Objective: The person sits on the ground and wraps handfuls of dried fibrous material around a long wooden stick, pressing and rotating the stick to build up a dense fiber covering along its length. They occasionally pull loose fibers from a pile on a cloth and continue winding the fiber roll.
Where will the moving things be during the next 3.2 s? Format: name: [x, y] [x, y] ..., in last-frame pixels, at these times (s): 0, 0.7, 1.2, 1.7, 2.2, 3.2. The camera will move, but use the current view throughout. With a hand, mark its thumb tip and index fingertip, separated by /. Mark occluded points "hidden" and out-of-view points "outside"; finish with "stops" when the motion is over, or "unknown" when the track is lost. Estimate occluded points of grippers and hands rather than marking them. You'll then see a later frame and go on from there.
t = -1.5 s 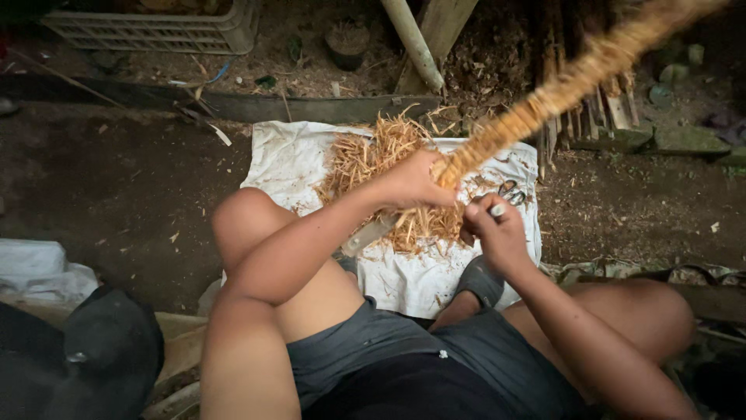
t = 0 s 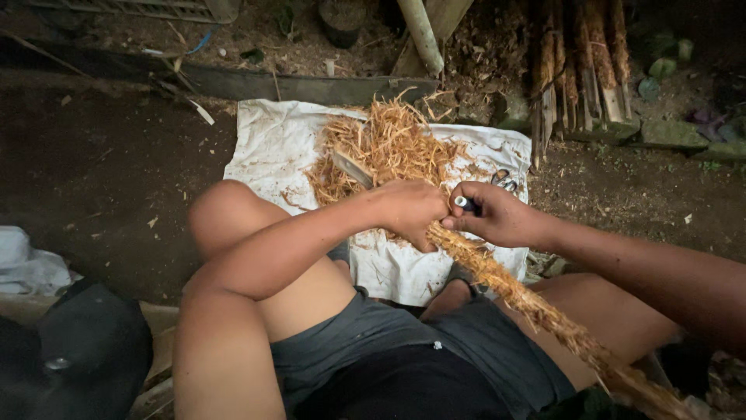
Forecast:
fiber-wrapped wooden stick: [516, 296] [499, 295] [543, 266] [487, 105] [472, 109] [507, 131]
black thread spool with white tip: [466, 204] [455, 208] [468, 211] [481, 169] [493, 165] [517, 158]
left hand: [430, 253]/[431, 226] [417, 260]/[413, 229] [434, 251]/[425, 239] [445, 136]/[455, 136] [440, 141]/[457, 160] [482, 159]/[485, 151]
right hand: [447, 227]/[460, 219] [444, 216]/[438, 224] [462, 203]/[453, 203] [474, 165]/[467, 167] [489, 159]/[472, 164] [494, 147]/[493, 149]

